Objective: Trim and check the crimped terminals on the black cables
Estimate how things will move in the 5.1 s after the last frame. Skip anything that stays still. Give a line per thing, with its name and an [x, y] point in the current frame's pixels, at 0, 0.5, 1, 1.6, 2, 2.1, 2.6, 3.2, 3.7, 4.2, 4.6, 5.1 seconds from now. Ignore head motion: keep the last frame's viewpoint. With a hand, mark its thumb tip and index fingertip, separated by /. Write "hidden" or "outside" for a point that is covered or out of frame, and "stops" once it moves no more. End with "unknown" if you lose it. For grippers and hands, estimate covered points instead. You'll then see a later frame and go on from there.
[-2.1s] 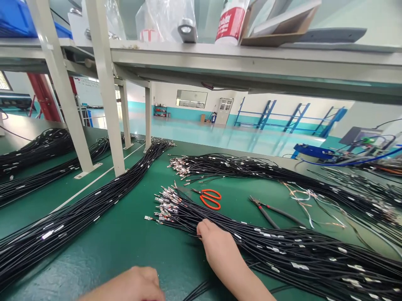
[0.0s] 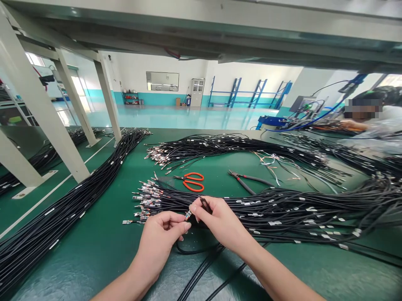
small dark thread snips: [205, 206] [205, 207] [207, 208] [193, 210] [187, 210] stops
left hand: [191, 223]/[189, 221] [191, 223]/[188, 223] [187, 219]/[188, 219] [180, 208]/[182, 211] [180, 211]/[182, 217] [180, 212]/[181, 220] [181, 213]/[183, 221] [182, 213]/[184, 220] [182, 216]/[186, 223] stops
right hand: [192, 204]/[197, 217] [191, 205]/[197, 218] [191, 205]/[200, 217] [195, 200]/[184, 195] [190, 210]/[179, 195] [190, 211]/[178, 195] [190, 212]/[176, 198] [190, 212]/[176, 199] [191, 211]/[178, 204] stops

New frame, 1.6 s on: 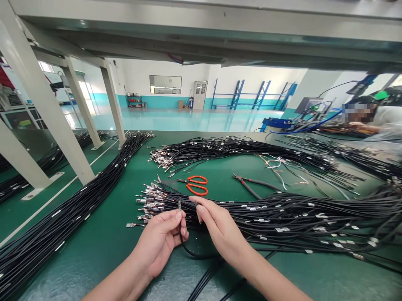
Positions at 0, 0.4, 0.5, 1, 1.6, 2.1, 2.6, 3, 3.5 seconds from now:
left hand: [184, 212]/[186, 216] [184, 216]/[186, 222] [184, 216]/[185, 225] [185, 217]/[187, 226] [186, 217]/[188, 225] [186, 220]/[190, 228] stops
right hand: [199, 205]/[188, 199] [195, 214]/[183, 199] [194, 215]/[181, 199] [194, 216]/[180, 202] [194, 217]/[180, 203] [195, 215]/[182, 208] stops

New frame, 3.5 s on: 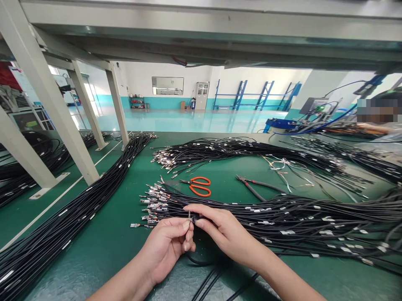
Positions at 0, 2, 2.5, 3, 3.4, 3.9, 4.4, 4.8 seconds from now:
black cable with crimped terminal: [200, 263] hidden hidden hidden [194, 257] [187, 233] outside outside
small dark thread snips: [196, 217] hidden hidden hidden [198, 219] [198, 234] [195, 279] [196, 282]

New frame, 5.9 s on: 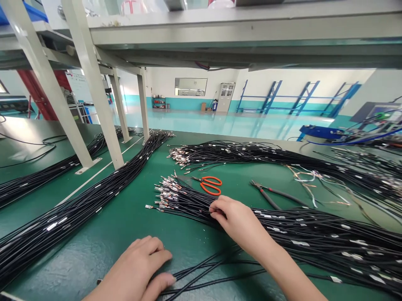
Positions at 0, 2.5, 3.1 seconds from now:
black cable with crimped terminal: hidden [180, 156] [219, 69]
small dark thread snips: [220, 213] hidden [266, 80]
left hand: [171, 273]/[176, 262] [138, 184]/[140, 172] [229, 196]/[227, 191]
right hand: [217, 210]/[213, 213] [213, 170]/[215, 181] [234, 88]/[235, 104]

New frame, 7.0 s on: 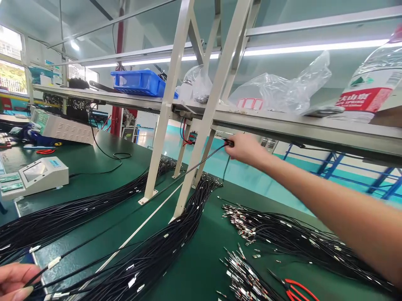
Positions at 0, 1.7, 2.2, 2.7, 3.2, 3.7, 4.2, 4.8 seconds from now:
small dark thread snips: [229, 143] hidden hidden outside outside outside outside outside

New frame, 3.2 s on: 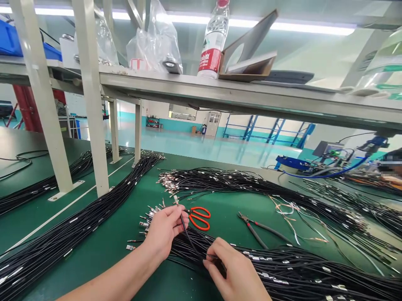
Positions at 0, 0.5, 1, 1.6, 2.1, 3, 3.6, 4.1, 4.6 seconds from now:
black cable with crimped terminal: [196, 253] outside outside outside outside outside outside outside outside
small dark thread snips: [218, 265] [222, 255] [219, 252] [216, 255] [212, 262] [218, 253] stops
left hand: [186, 209]/[188, 215] [208, 271]/[209, 283] [206, 275]/[202, 260] [202, 270]/[204, 276] [202, 267]/[201, 264] [200, 267]/[198, 258] [201, 268]/[197, 261] [198, 262]/[200, 257] [198, 262]/[200, 267]
right hand: [213, 253]/[211, 261] [208, 247]/[206, 258] [207, 245]/[207, 258] [204, 248]/[211, 267] [203, 255]/[208, 270] [205, 249]/[211, 269] [205, 250]/[210, 268] [206, 247]/[207, 262] [202, 246]/[206, 264]

